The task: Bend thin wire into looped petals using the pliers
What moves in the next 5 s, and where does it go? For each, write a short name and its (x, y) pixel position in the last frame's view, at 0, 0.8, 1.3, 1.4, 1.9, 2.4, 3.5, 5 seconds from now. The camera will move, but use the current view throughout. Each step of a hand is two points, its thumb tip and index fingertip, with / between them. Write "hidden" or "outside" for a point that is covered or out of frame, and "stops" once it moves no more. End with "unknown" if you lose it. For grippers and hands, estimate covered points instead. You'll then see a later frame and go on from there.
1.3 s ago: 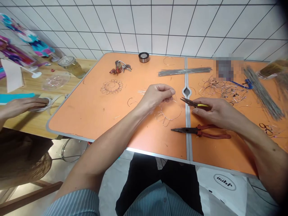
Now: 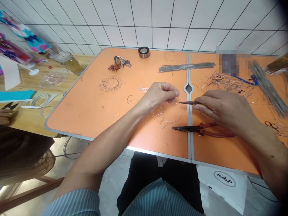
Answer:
yellow-handled needle-nose pliers: (197, 103) (196, 105) (195, 105) (195, 105) (195, 105) (195, 105) (199, 105) (197, 110)
left hand: (181, 93)/(178, 98) (181, 94)/(178, 98) (180, 97)/(179, 99) (180, 97)/(179, 99) (180, 97)/(179, 98) (179, 96)/(179, 98) (182, 99)/(183, 100) (182, 89)/(176, 88)
right hand: (195, 105)/(196, 105) (194, 108)/(195, 110) (193, 108)/(197, 111) (193, 108)/(197, 111) (193, 107)/(195, 110) (194, 106)/(197, 110) (189, 105)/(214, 115) (192, 111)/(194, 112)

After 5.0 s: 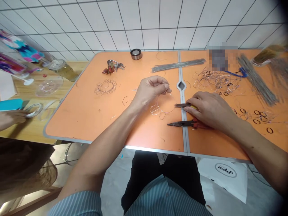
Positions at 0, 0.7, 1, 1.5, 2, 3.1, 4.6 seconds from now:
yellow-handled needle-nose pliers: (190, 106) hidden hidden hidden (182, 107) stops
left hand: (172, 86)/(167, 86) (167, 80)/(161, 82) (164, 77)/(159, 80) (165, 78)/(161, 80) (168, 80)/(164, 82) (166, 78)/(163, 81) (171, 85)/(168, 86)
right hand: (186, 106)/(188, 107) (173, 110)/(173, 109) (169, 108)/(171, 108) (171, 106)/(175, 107) (177, 94)/(177, 97) (168, 91)/(170, 89) (169, 94)/(173, 94)

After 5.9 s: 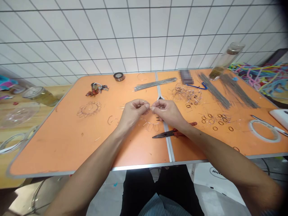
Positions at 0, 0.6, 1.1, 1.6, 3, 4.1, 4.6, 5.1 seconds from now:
left hand: (154, 105)/(149, 107) (153, 104)/(149, 106) (154, 106)/(150, 107) (153, 106)/(149, 107) (155, 106)/(148, 108) (152, 104)/(149, 109) (152, 106)/(150, 106) (152, 96)/(148, 104)

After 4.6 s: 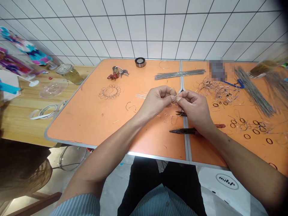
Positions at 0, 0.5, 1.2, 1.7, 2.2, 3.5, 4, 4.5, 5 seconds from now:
yellow-handled needle-nose pliers: (184, 114) (184, 114) (184, 114) (184, 114) (184, 114) (184, 114) (184, 114) (184, 114) (193, 115)
thin wire ring with looped petals: (171, 110) (171, 108) (169, 112) (170, 113) (169, 115) (171, 116) (173, 119) (171, 122) (168, 109)
left hand: (177, 98)/(175, 98) (183, 86)/(173, 95) (180, 103)/(175, 106) (183, 106)/(173, 107) (177, 105)/(174, 107) (178, 104)/(174, 104) (186, 110)/(175, 109) (188, 110)/(171, 114) (177, 94)/(167, 95)
right hand: (175, 100)/(177, 101) (177, 97)/(179, 99) (176, 97)/(175, 98) (175, 99)/(178, 101) (177, 99)/(178, 100) (176, 98)/(179, 99) (175, 99)/(176, 101) (175, 101)/(170, 98) (192, 115)/(192, 113)

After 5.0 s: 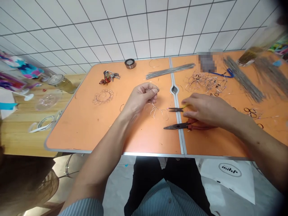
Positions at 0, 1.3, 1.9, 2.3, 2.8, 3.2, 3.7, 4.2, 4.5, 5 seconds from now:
yellow-handled needle-nose pliers: (184, 109) hidden (182, 88) (182, 89) (180, 95) (179, 96) (180, 96) (180, 97) stops
thin wire ring with looped petals: (158, 106) (159, 105) (160, 107) (162, 109) (163, 107) (163, 106) (163, 107) stops
left hand: (163, 91)/(155, 92) (160, 91)/(156, 91) (162, 94)/(160, 95) (165, 98)/(163, 98) (163, 95)/(162, 98) (162, 96)/(162, 97) (163, 96)/(162, 99) (164, 99)/(162, 100) stops

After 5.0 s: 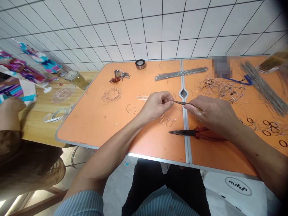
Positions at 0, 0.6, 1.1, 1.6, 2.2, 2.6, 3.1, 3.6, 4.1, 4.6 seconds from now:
yellow-handled needle-nose pliers: (190, 105) (190, 112) (191, 115) stops
thin wire ring with looped petals: (171, 113) (168, 112) (169, 112) (170, 112) (172, 108) (171, 107) (171, 109) (180, 108) (182, 97) (176, 97)
left hand: (172, 104)/(170, 105) (171, 89)/(171, 98) (171, 92)/(170, 99) (168, 92)/(168, 96) (169, 86)/(169, 91) (176, 97)/(170, 99) (179, 96)/(170, 99) (169, 93)/(165, 95) (168, 77)/(170, 91) (176, 83)/(174, 94)
right hand: (186, 105)/(189, 110) (189, 109)/(190, 111) (175, 101)/(175, 105) (171, 99)/(175, 103) (176, 95)/(179, 99) (173, 98)/(178, 102) (169, 100)/(175, 103) (183, 96)/(177, 95) (184, 87)/(184, 93) (186, 91)/(185, 100)

